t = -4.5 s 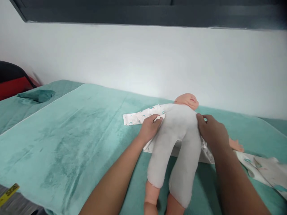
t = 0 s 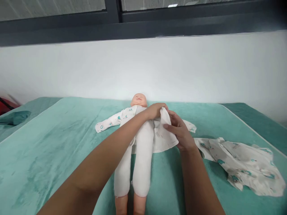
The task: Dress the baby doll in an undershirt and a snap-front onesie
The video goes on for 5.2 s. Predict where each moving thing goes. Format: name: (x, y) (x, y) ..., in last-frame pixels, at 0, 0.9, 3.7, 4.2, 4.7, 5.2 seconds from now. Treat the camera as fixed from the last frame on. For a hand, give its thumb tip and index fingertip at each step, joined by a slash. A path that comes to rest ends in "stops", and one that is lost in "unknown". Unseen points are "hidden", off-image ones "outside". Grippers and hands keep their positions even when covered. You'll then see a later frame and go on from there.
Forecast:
baby doll: (140, 133) (129, 157) stops
white printed long-sleeve baby shirt: (161, 131) (114, 143) (109, 180) stops
white printed baby pants: (244, 164) (244, 164) (238, 161) hidden hidden hidden
left hand: (162, 112)/(166, 112) (135, 160)/(140, 152) unknown
right hand: (163, 125)/(164, 112) (147, 126)/(146, 119) (258, 187)/(252, 174) unknown

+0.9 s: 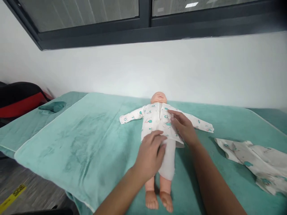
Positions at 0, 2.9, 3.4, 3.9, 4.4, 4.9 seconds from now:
white printed long-sleeve baby shirt: (159, 121) (162, 144) stops
white printed baby pants: (258, 162) (267, 163) outside hidden hidden outside
right hand: (171, 119)/(170, 113) outside/(283, 179) outside unknown

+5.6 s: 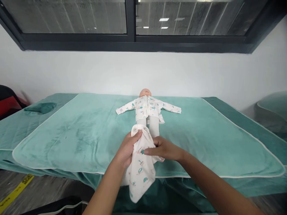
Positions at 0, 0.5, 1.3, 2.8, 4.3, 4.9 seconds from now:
white printed baby pants: (141, 161) (151, 169) (155, 159) (152, 131) (151, 124) (151, 127)
left hand: (142, 130)/(143, 132) (148, 141)/(150, 140) (150, 144)/(153, 144) (160, 118)/(158, 115) (149, 106)/(148, 107) (148, 111)/(147, 113)
right hand: (147, 154)/(147, 155) (158, 169)/(152, 168) (166, 149)/(167, 150) (163, 116)/(162, 117) (152, 118)/(147, 115) (154, 125)/(150, 123)

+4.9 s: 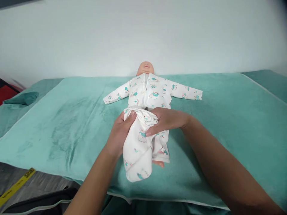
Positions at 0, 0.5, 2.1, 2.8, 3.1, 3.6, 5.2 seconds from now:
white printed baby pants: (143, 140) (150, 150) (138, 157) (142, 155) (140, 157) (139, 143) (140, 140)
left hand: (139, 111)/(140, 110) (137, 142)/(133, 133) unknown
right hand: (149, 137)/(144, 130) (139, 129)/(137, 126) (135, 147)/(132, 136) (134, 140)/(141, 135) (135, 147)/(141, 137) (139, 123)/(137, 125) unknown

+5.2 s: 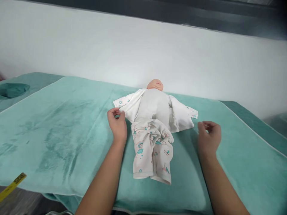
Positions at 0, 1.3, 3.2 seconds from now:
white printed baby pants: (152, 148) (154, 147) (155, 141)
left hand: (123, 113)/(120, 111) (143, 117)/(140, 118) unknown

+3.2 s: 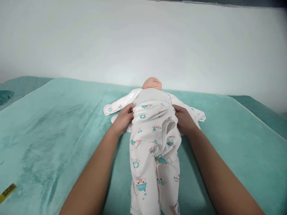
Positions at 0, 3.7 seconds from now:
white printed baby pants: (155, 152) (162, 146)

